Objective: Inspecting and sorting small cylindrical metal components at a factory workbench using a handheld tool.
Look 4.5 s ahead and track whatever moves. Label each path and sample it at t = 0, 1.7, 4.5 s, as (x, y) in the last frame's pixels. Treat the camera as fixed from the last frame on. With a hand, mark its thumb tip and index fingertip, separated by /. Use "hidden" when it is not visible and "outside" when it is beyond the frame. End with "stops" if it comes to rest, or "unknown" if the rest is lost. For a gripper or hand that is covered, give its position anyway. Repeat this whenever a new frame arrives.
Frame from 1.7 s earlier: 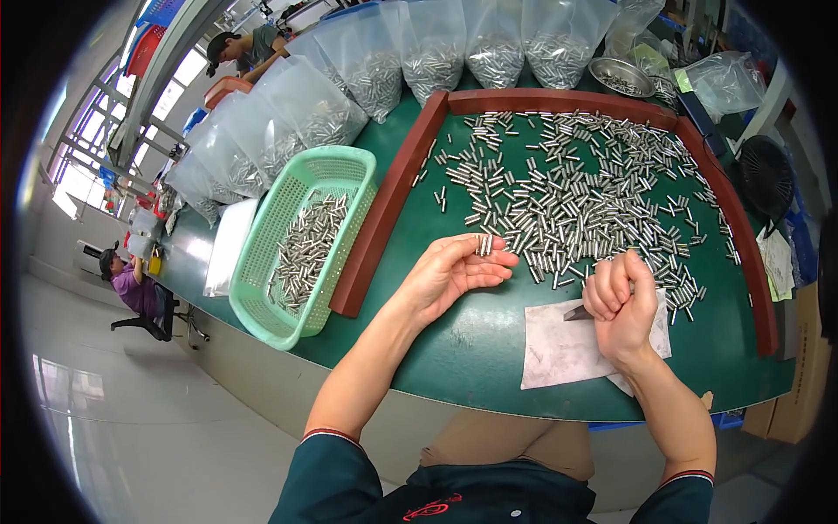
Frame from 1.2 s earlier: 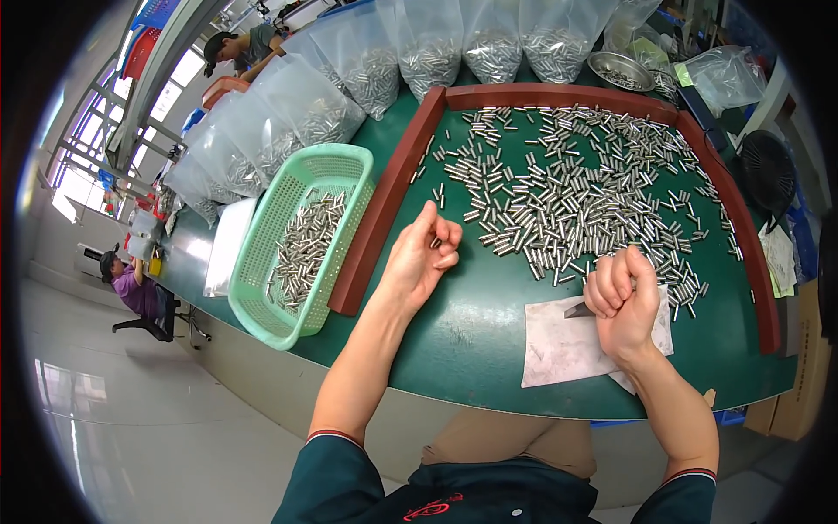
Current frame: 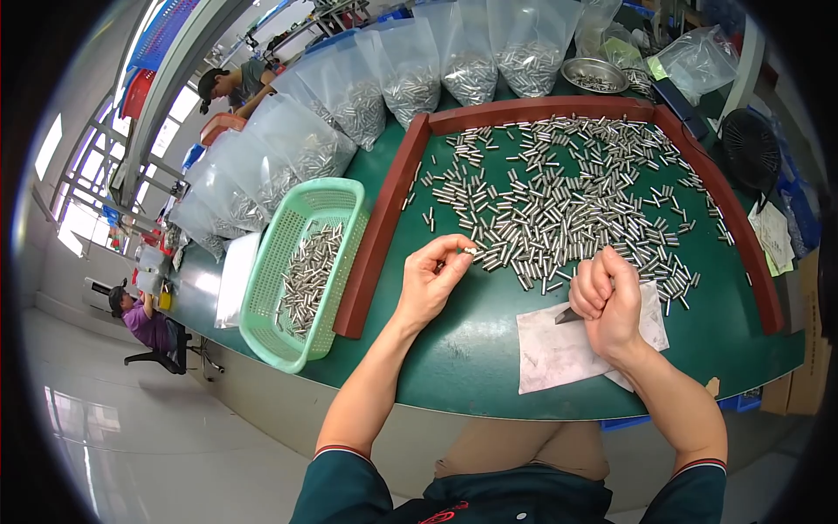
small silver metal pin: (470, 250) (528, 330) hidden
left hand: (466, 258)/(467, 251) (522, 335)/(518, 329) (481, 270)/(473, 268)

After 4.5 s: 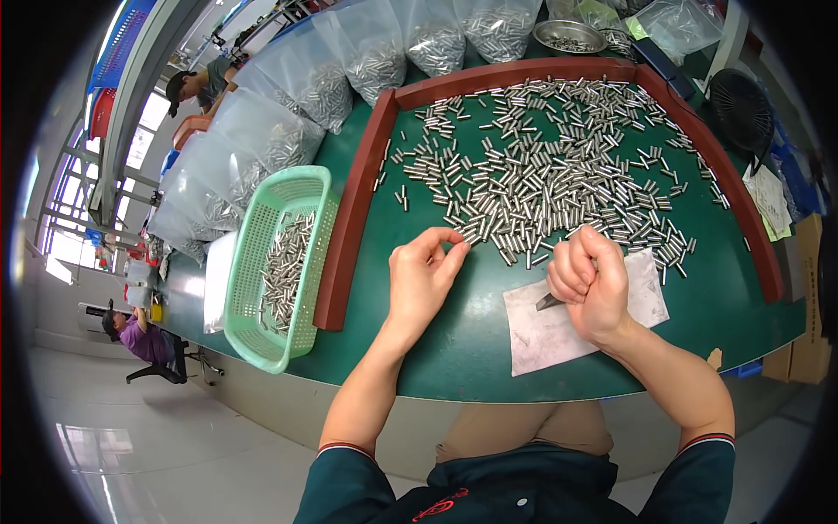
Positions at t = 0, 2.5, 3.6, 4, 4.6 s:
left hand: (460, 246)/(453, 245) (446, 234)/(448, 251) (453, 240)/(465, 237) (453, 241)/(464, 239) (526, 295)/(521, 292)

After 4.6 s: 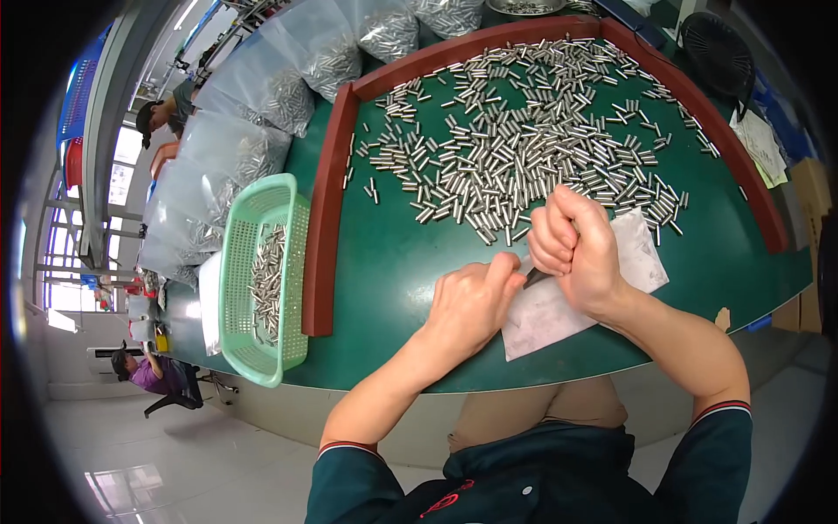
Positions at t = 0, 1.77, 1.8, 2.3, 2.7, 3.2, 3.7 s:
small silver metal pin: hidden (514, 284) (514, 284) (515, 284) (516, 285) (514, 283) (467, 252)
left hand: (511, 274)/(505, 271) (500, 292)/(495, 291) (500, 292)/(495, 291) unknown
right hand: (556, 190)/(574, 242) (563, 202)/(579, 262) (563, 202)/(580, 262) (562, 203)/(578, 263) (556, 229)/(561, 276) (552, 217)/(565, 270) (558, 206)/(574, 260)

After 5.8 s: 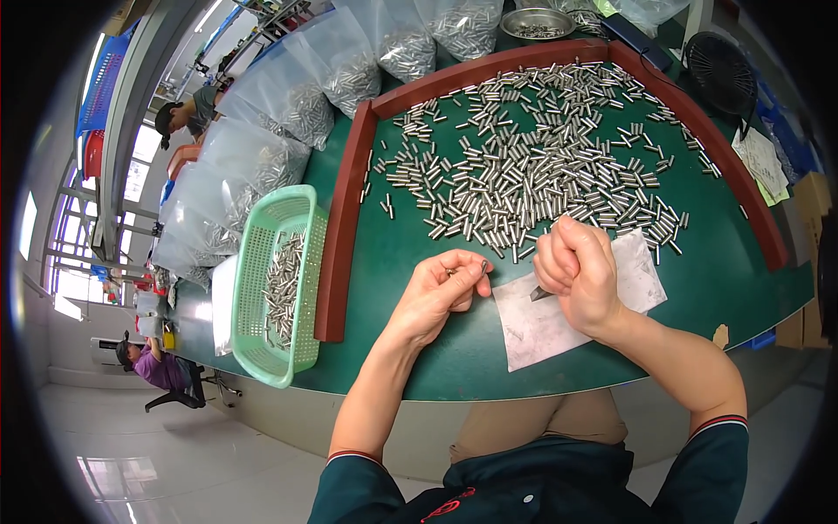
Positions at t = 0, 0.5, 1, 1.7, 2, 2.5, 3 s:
small silver metal pin: (484, 266) (516, 298) (519, 299) (516, 298) (486, 276) (475, 263) (461, 264)
left hand: (475, 267)/(485, 271) (515, 306)/(504, 301) (513, 308)/(505, 305) (514, 307)/(509, 302) (479, 276)/(487, 276) (465, 257)/(482, 254) (450, 254)/(469, 254)

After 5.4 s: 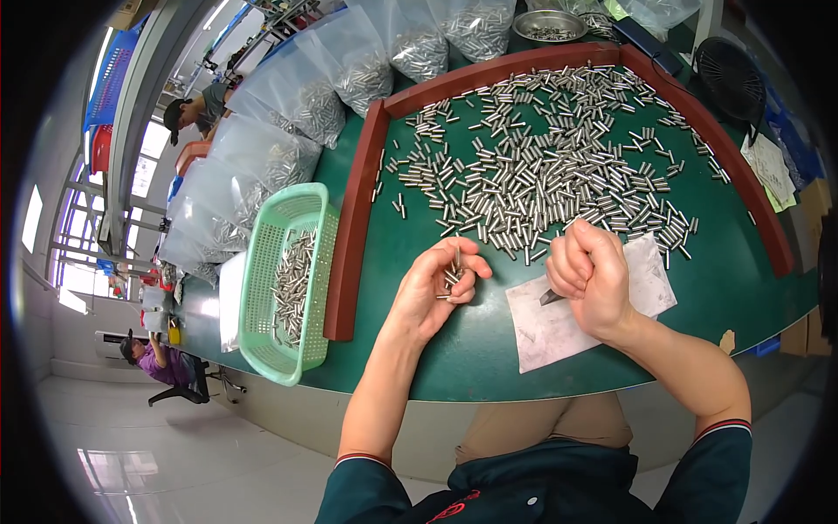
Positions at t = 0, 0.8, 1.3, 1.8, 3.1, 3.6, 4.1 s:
small bunch of metal pins: (450, 276) hidden hidden hidden hidden (465, 273) (467, 278)
small silver metal pin: hidden (451, 247) (497, 277) (528, 302) (493, 276) stops
left hand: (448, 244)/(463, 252) (445, 251)/(445, 241) (490, 282)/(484, 278) (520, 308)/(512, 304) (491, 280)/(492, 282) (484, 269)/(486, 270) (490, 280)/(492, 272)

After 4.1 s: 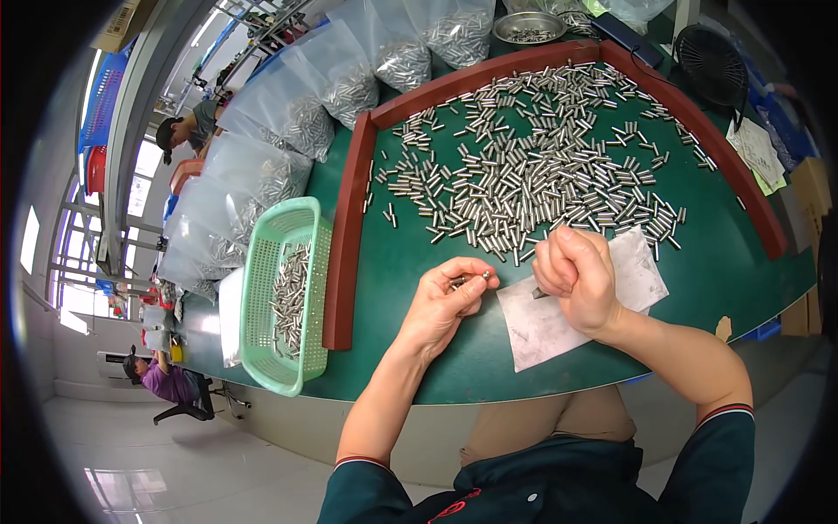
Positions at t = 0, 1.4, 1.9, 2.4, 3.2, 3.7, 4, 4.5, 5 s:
small silver metal pin: hidden (431, 240) (433, 240) (436, 247) (449, 255) hidden hidden hidden hidden
small silver metal pin: hidden hidden hidden hidden hidden hidden (442, 229) (441, 244) (470, 259)
left hand: (482, 282)/(484, 274) (258, 269)/(261, 261) (429, 247)/(425, 242) (431, 251)/(425, 246) (447, 253)/(460, 249) (403, 228)/(416, 243) (436, 238)/(425, 233) (425, 239)/(431, 243) (459, 263)/(464, 256)

